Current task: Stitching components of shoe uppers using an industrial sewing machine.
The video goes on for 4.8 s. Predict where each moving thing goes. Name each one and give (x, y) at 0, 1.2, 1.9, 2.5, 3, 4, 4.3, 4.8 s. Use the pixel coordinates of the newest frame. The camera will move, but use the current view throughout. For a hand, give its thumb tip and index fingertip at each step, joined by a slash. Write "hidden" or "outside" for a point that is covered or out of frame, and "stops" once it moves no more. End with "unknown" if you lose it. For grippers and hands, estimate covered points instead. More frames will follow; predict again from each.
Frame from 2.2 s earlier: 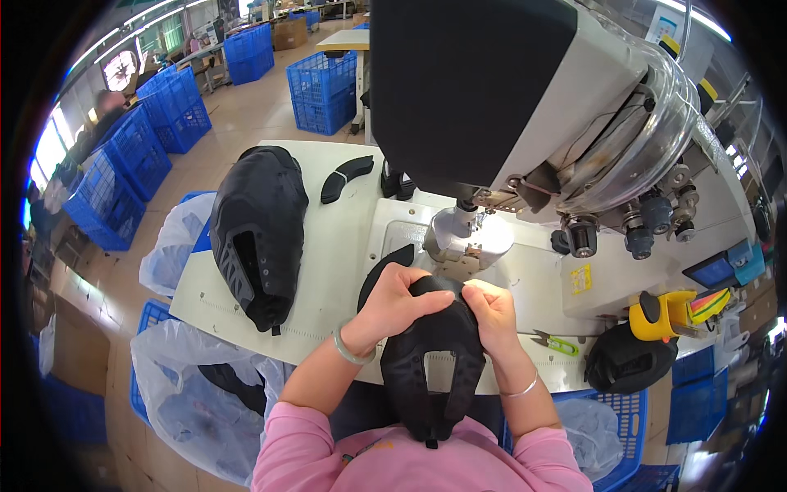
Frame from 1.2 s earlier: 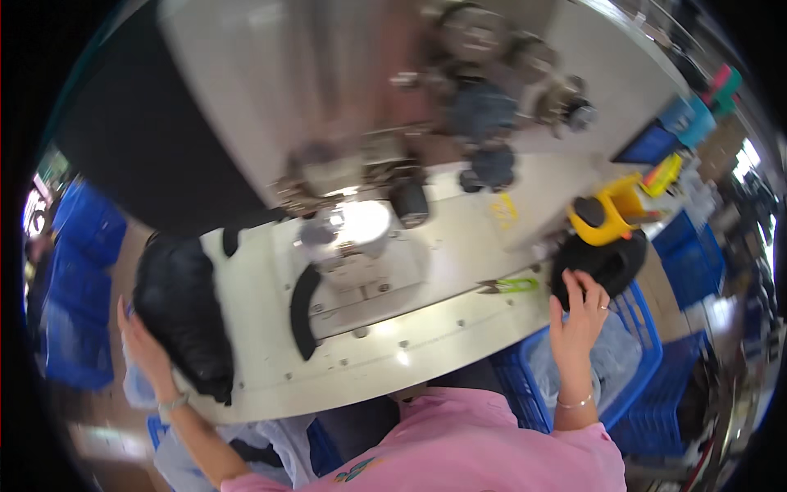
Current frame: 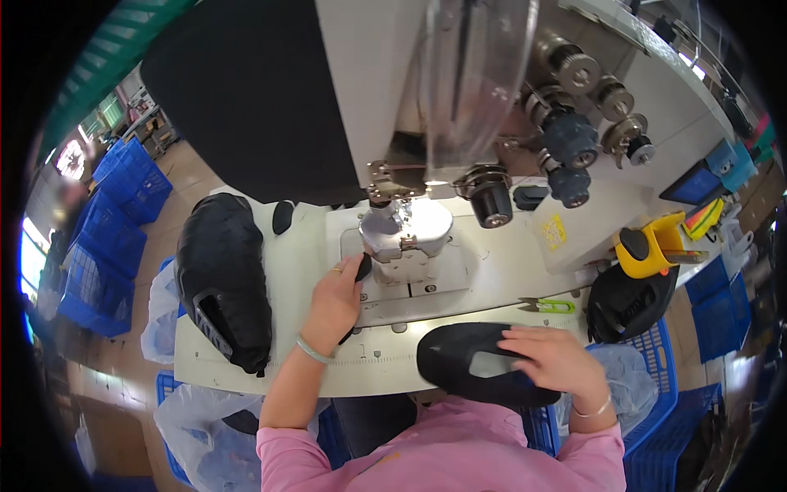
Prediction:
black shoe upper: (482, 363) (429, 264) (436, 255) (434, 259) (436, 254) (457, 253) stops
curved black toe strip: (354, 289) (380, 271) (382, 265) (378, 280) (380, 268) (374, 298) stops
left hand: (359, 288)/(358, 257) (390, 282)/(402, 255) (396, 273)/(406, 248) (393, 269)/(402, 245) (393, 265)/(402, 240) (391, 263)/(396, 244) (399, 266)/(395, 244) (350, 273)/(388, 242)
right hand: (528, 361)/(502, 342) (458, 280)/(432, 254) (468, 270)/(436, 245) (468, 269)/(431, 252) (460, 264)/(429, 245) (422, 287)/(428, 242) (420, 285)/(427, 238) (430, 276)/(434, 242)

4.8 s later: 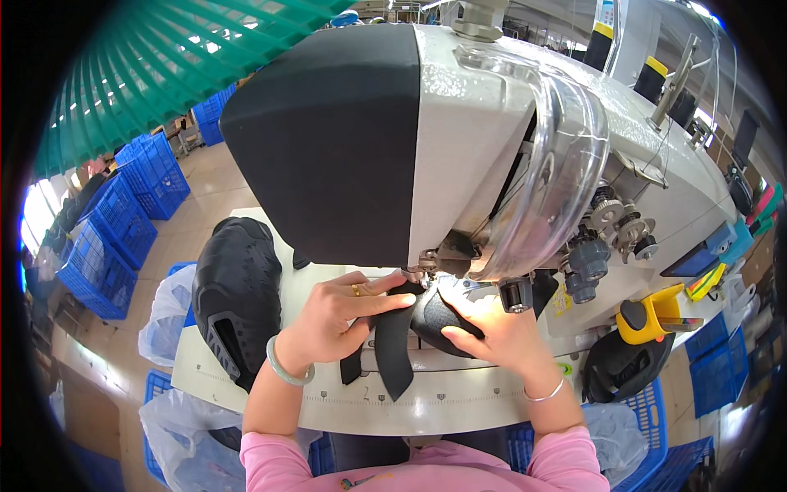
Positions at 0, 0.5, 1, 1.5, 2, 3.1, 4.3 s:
black shoe upper: (470, 312) (467, 312) (463, 303) (458, 320) (454, 305) (458, 295) (453, 297)
curved black toe strip: (392, 344) (412, 346) (435, 345) (438, 302) (447, 344) (452, 330) (447, 325)
left hand: (369, 322)/(409, 299) (376, 327)/(411, 305) (391, 336)/(419, 308) (403, 312)/(413, 295) (404, 331)/(421, 311) (403, 323)/(422, 304) (407, 329)/(422, 300)
right hand: (443, 333)/(449, 302) (452, 321)/(470, 298) (457, 321)/(452, 281) (462, 333)/(441, 315) (452, 348)/(443, 324) (454, 329)/(439, 310) (450, 334)/(438, 309)

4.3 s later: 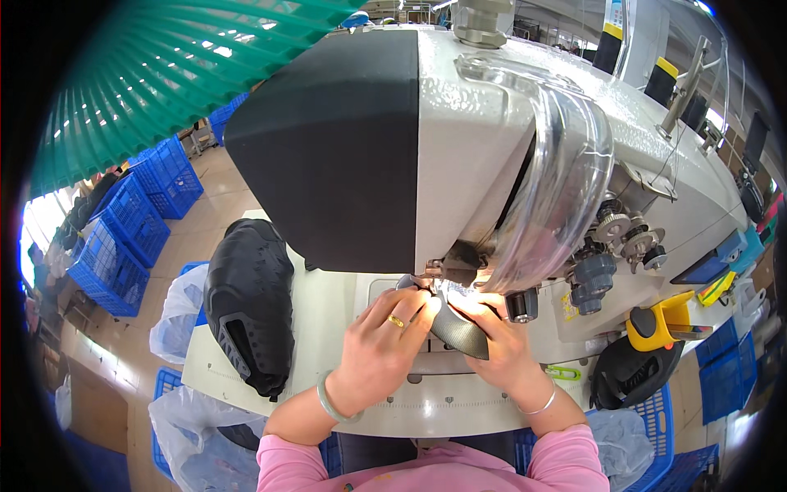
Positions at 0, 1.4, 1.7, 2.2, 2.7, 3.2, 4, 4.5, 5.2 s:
black shoe upper: (461, 301) (458, 304) (466, 307) (460, 320) (458, 317) (462, 310) (465, 318) (468, 315) (460, 310)
curved black toe strip: (455, 330) (453, 326) (453, 327) (452, 310) (452, 335) (451, 329) (445, 328) (445, 324) (448, 322)
left hand: (416, 333)/(430, 304) (413, 329)/(429, 304) (413, 330)/(429, 306) (425, 314)/(432, 298) (415, 339)/(429, 314) (413, 329)/(431, 304) (412, 329)/(424, 308) (409, 323)/(421, 304) (417, 306)/(424, 289)
right hand: (458, 338)/(446, 314) (464, 341)/(452, 328) (460, 343)/(446, 326) (440, 335)/(438, 314) (454, 355)/(455, 347) (450, 353)/(447, 327) (451, 354)/(442, 325) (452, 349)/(446, 327) (443, 336)/(440, 315)

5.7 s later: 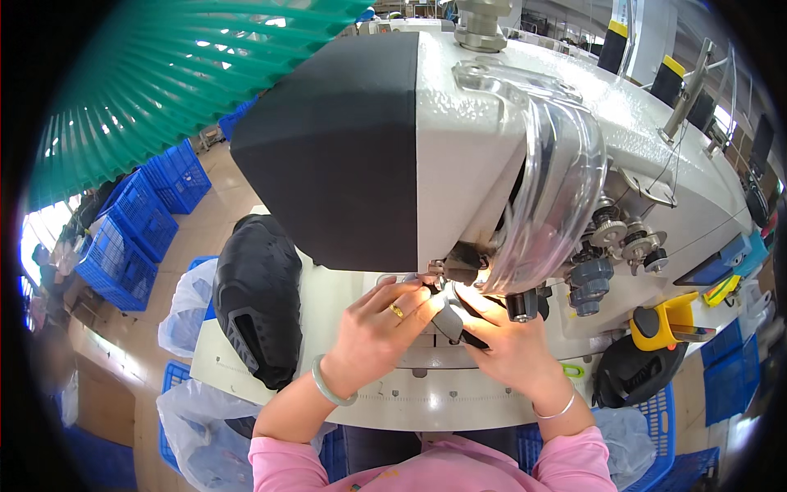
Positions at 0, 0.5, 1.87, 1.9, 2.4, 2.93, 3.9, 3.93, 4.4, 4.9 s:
black shoe upper: (475, 310) (476, 304) (488, 313) (488, 313) (485, 318) (487, 319) (480, 310) (480, 310) (473, 311) (457, 295)
curved black toe strip: (448, 320) (447, 313) (446, 300) (446, 303) (442, 305) (438, 291) (442, 292) (442, 292) (448, 298) (448, 298)
left hand: (415, 321)/(433, 302) (421, 317)/(435, 302) (419, 318)/(432, 300) (419, 316)/(431, 297) (417, 321)/(436, 301) (418, 305)/(424, 289) (413, 301)/(430, 290) (413, 300)/(430, 289) (423, 307)/(429, 297) (418, 316)/(433, 297)
right hand: (463, 346)/(457, 325) (463, 337)/(452, 313) (469, 327)/(473, 317) (468, 327)/(472, 318) (463, 321)/(464, 286) (457, 324)/(462, 283) (453, 301)/(472, 310) (456, 302)/(474, 302) (455, 300)/(466, 272) (465, 319)/(459, 286)

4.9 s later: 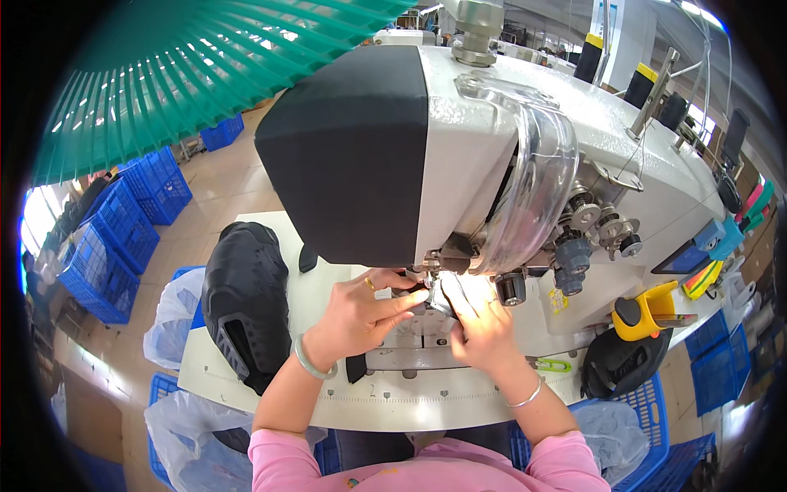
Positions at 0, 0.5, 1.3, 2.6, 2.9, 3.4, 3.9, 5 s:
black shoe upper: (445, 295) (435, 282) (418, 274) (414, 401) (412, 397) (411, 401) (370, 398) (251, 302)
curved black toe strip: (437, 299) (439, 287) hidden (415, 346) (411, 346) (408, 352) (347, 348) hidden
left hand: (408, 317)/(423, 297) (417, 321)/(430, 292) (404, 249)/(412, 239) (422, 351)/(429, 357) (406, 369)/(421, 351) (405, 370)/(419, 358) (351, 378)/(345, 349) (198, 286)/(181, 263)
right hand: (453, 320)/(447, 287) (459, 306)/(445, 273) (475, 286)/(471, 263) (440, 339)/(428, 359) (435, 332)/(430, 357) (427, 345)/(425, 364) (414, 357)/(400, 350) (615, 381)/(640, 359)

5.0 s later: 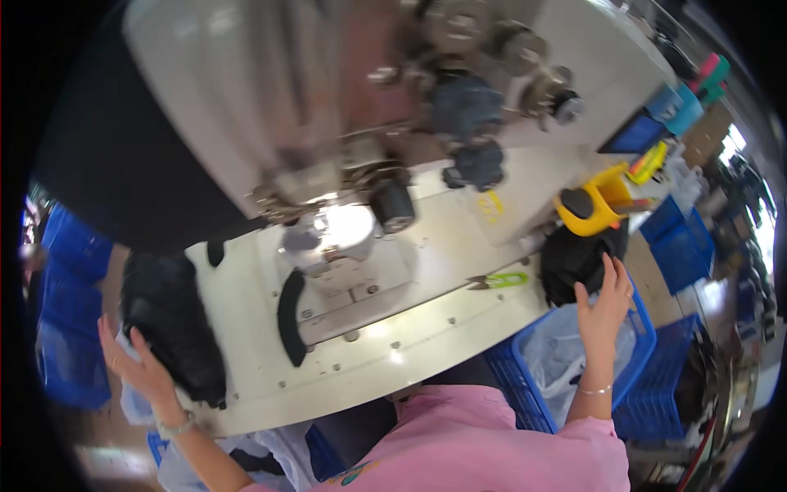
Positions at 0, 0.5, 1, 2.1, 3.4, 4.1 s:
black shoe upper: (580, 261) (592, 268) (587, 271) (439, 305) (374, 269) (382, 260)
curved black toe strip: (289, 317) (289, 317) (294, 313) (299, 305) (312, 288) (313, 287)
left hand: (126, 329)/(104, 313) (246, 318)/(243, 296) (295, 318)/(293, 305) (301, 306)/(296, 282) (332, 289)/(333, 260) (330, 292)/(335, 263)
right hand: (584, 285)/(606, 257) (604, 299)/(607, 274) (592, 289)/(601, 280) (481, 290)/(462, 277) (430, 268)/(384, 262) (431, 259)/(381, 261)

